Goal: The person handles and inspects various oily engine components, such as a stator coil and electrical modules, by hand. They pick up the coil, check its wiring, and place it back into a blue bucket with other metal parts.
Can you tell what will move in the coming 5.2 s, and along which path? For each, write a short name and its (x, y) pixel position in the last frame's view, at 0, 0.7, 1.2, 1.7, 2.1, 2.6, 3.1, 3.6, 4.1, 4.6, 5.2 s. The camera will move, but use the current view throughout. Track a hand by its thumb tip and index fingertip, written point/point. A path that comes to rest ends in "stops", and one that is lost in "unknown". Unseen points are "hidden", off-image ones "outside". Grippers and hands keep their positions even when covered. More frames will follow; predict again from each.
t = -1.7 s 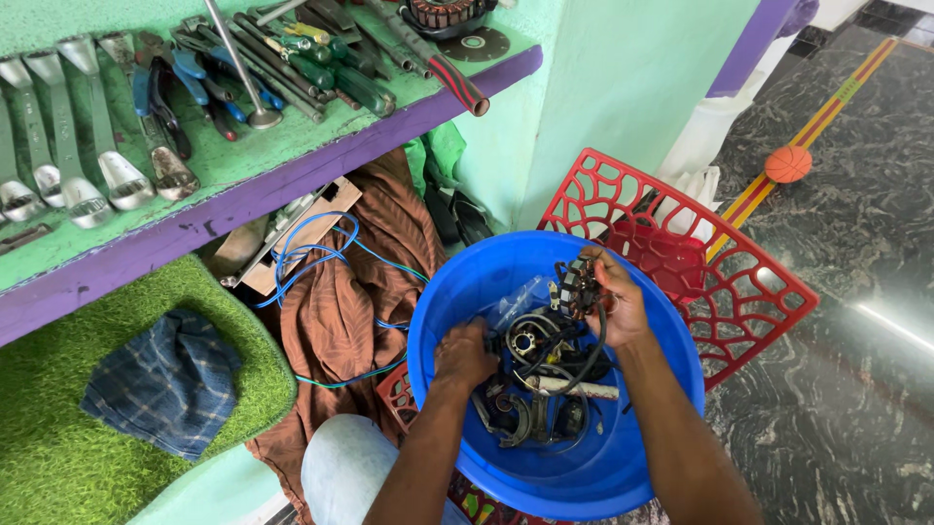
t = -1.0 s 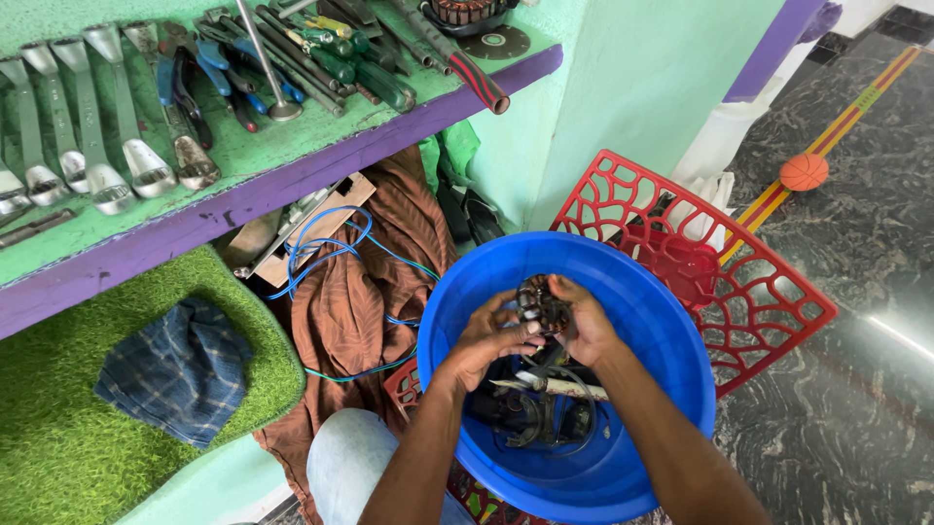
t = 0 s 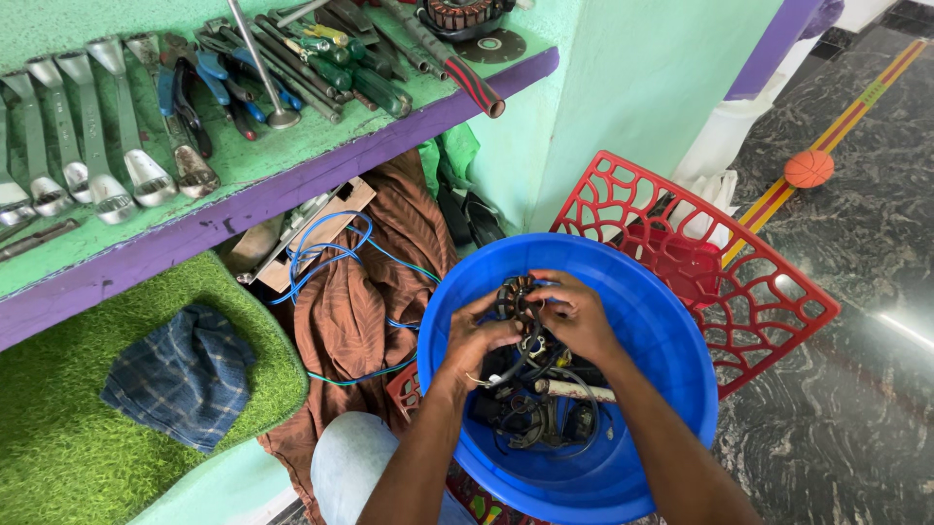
round copper stator coil with black cable: (518, 302) (507, 302) (512, 300) (519, 298) (537, 328) (540, 341) (539, 348) (503, 302) (490, 281) (502, 288) (468, 268)
left hand: (518, 328)/(515, 290) (481, 313)/(489, 303) (484, 313)/(497, 297) (497, 324)/(504, 282) (516, 351)/(528, 305) (517, 361)/(533, 314) (516, 369)/(538, 323) (477, 319)/(481, 305) (460, 301)/(466, 295) (475, 304)/(477, 297) (442, 294)/(449, 285)
right hand: (538, 313)/(527, 296) (533, 321)/(521, 282) (538, 307)/(533, 272) (534, 323)/(524, 321) (541, 299)/(534, 299) (539, 311)/(529, 292) (546, 306)/(538, 295) (528, 326)/(523, 305) (530, 324)/(531, 311) (512, 326)/(507, 315) (537, 306)/(543, 305)

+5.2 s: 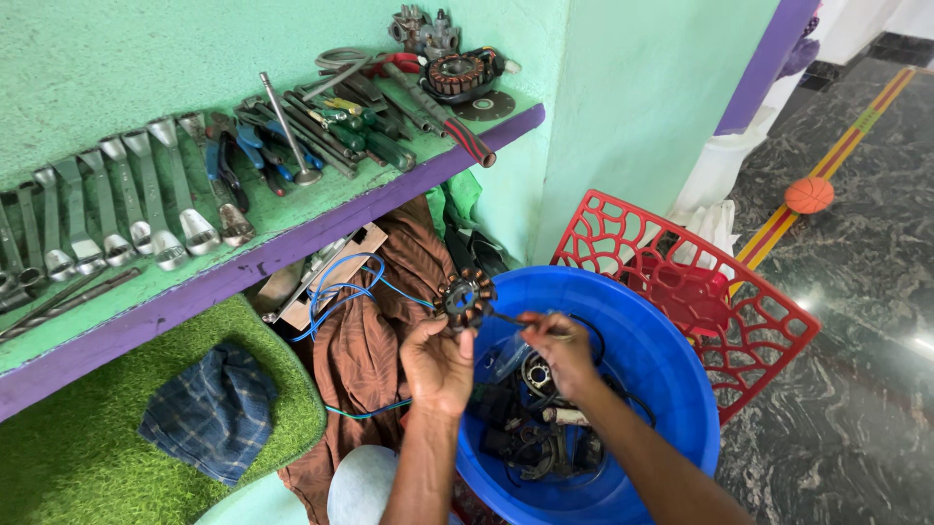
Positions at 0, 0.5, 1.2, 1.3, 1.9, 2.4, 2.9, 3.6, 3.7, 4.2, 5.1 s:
round copper stator coil with black cable: (466, 298) (475, 395) (521, 405) (511, 393) (465, 352) (477, 364) (475, 361) (457, 338) (459, 338) (448, 339) (457, 379)
left hand: (440, 320)/(447, 312) (452, 387)/(486, 370) (504, 413)/(533, 371) (501, 398)/(526, 364) (445, 353)/(457, 314) (451, 356)/(480, 322) (460, 354)/(473, 326) (428, 344)/(438, 315) (426, 347)/(435, 316) (415, 346)/(420, 320) (466, 362)/(456, 357)
right hand: (534, 333)/(539, 331) (628, 276)/(617, 269) (595, 207)/(575, 200) (598, 215)/(577, 205) (602, 306)/(600, 323) (504, 324)/(494, 307) (500, 354)/(486, 336) (483, 355)/(486, 317) (480, 352)/(485, 317) (471, 356)/(480, 327) (488, 353)/(482, 343)

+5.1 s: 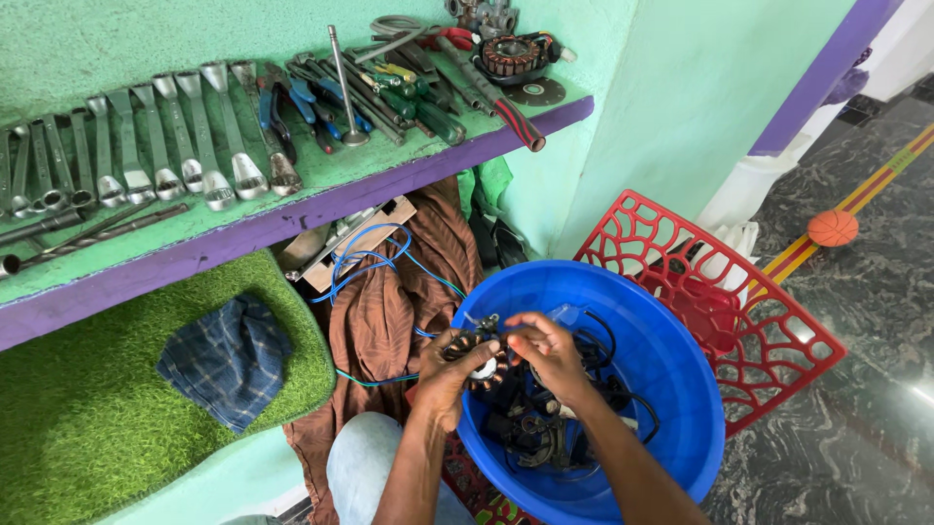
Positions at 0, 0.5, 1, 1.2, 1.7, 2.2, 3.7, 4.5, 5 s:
round copper stator coil with black cable: (480, 360) (482, 361) (473, 334) (483, 330) (499, 330) (508, 309) (517, 29) (498, 32) (495, 31)
left hand: (493, 345)/(483, 338) (495, 349)/(484, 341) (459, 317)/(455, 314) (450, 319)/(462, 314) (468, 350)/(463, 348) (475, 340)/(472, 333) (497, 169)/(475, 94) (491, 175)/(477, 102) (489, 179)/(480, 101)
right hand: (512, 339)/(507, 329) (513, 329)/(500, 326) (486, 360)/(493, 313) (487, 354)/(484, 333) (517, 332)/(505, 332) (528, 320)/(520, 309) (529, 21)/(534, 31) (491, 46)/(507, 23) (497, 49)/(510, 24)

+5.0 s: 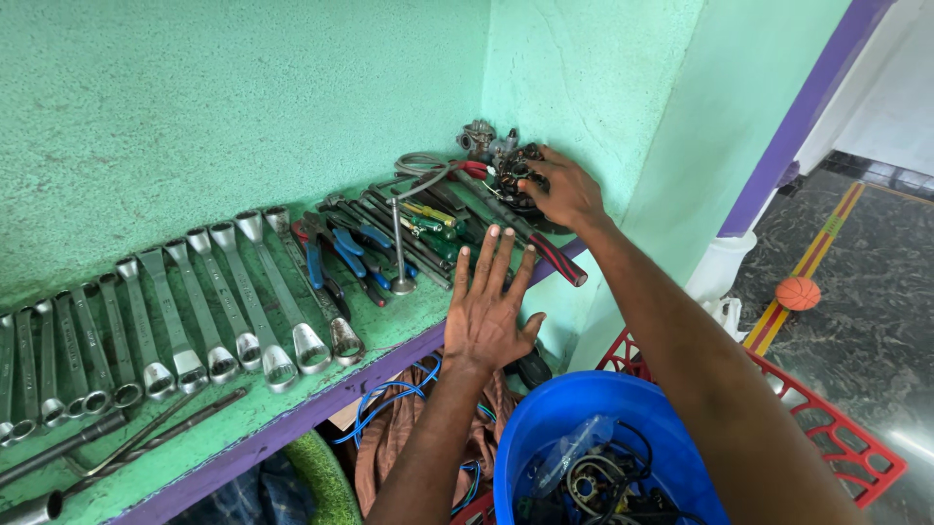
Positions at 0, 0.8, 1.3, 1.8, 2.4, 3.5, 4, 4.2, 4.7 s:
small stator coil with white cable and yellow connector: (587, 487) (587, 487) (587, 487) (587, 487) (586, 491) (574, 452) (570, 423) (564, 432) (560, 426)
left hand: (543, 318)/(530, 246) (553, 361)/(555, 330) (611, 439)/(603, 431) (582, 444)/(572, 441) (586, 454)/(576, 446) (573, 426)/(565, 431) (550, 411)/(558, 415) (545, 411)/(569, 411) (532, 403)/(554, 417)
right hand: (522, 185)/(530, 161) (677, 363)/(672, 361) (637, 421)/(637, 416) (605, 480)/(594, 475) (592, 471)/(589, 467) (597, 464)/(594, 453) (611, 424)/(608, 419) (603, 435)/(598, 431) (622, 447)/(623, 410)

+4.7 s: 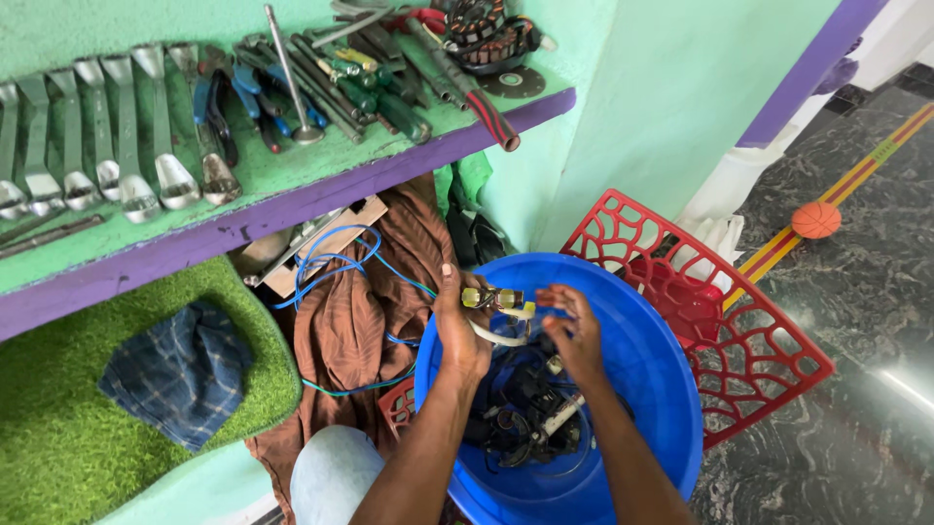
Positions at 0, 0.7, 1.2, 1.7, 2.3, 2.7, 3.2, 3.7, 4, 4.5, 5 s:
small stator coil with white cable and yellow connector: (485, 299) (454, 295) (450, 347) (505, 403) (499, 372) (472, 387) (470, 393) (495, 339) (501, 359) (494, 359) (509, 349)
left hand: (445, 268)/(468, 285) (417, 255)/(447, 268) (420, 287)/(447, 294) (490, 366)/(504, 318) (527, 397)/(472, 308) (499, 397)/(455, 354) (505, 405)/(475, 356) (497, 371)/(466, 330) (475, 358)/(449, 304) (478, 361)/(475, 326) (491, 377)/(489, 351)
right hand: (538, 322)/(549, 290) (488, 406)/(482, 378) outside/(508, 506) (551, 354)/(531, 336) (526, 306)/(510, 294) (520, 323)/(507, 308) (526, 323)/(535, 292) (513, 342)/(502, 329) (520, 342)/(507, 336) (505, 342)/(509, 320) (538, 320)/(518, 307)

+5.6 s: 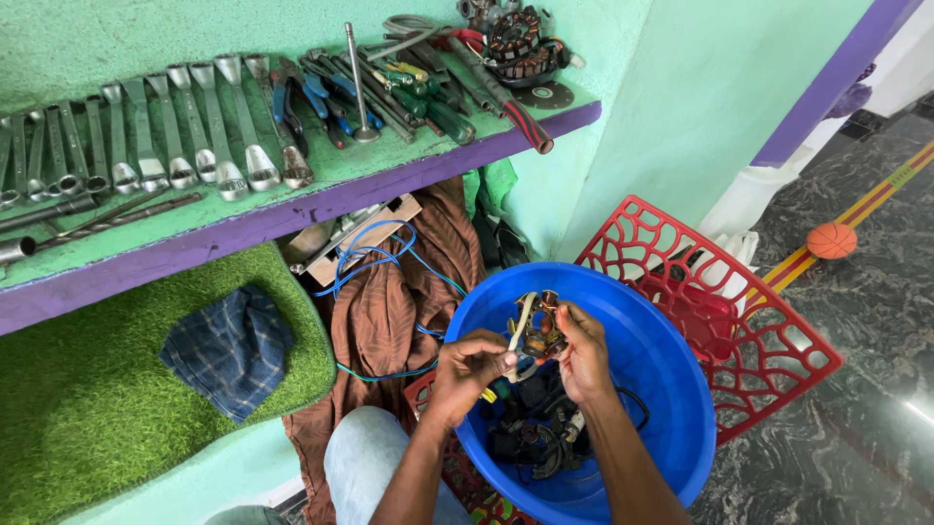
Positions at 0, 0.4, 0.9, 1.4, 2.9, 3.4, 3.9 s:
small stator coil with white cable and yellow connector: (539, 330) (523, 334) (513, 334) (493, 313) (504, 352) (500, 343) (501, 335)
left hand: (511, 357)/(510, 352) (511, 370)/(508, 355) (504, 379)/(507, 303) (516, 353)/(491, 290) (529, 371)/(487, 330) (522, 363)/(483, 328) (497, 355)/(478, 321)
right hand: (564, 307)/(547, 313) (547, 314)/(526, 320) (529, 323)/(520, 309) (526, 321)/(515, 343) (513, 333)/(512, 328) (516, 340)/(511, 307) (522, 327)/(518, 299)

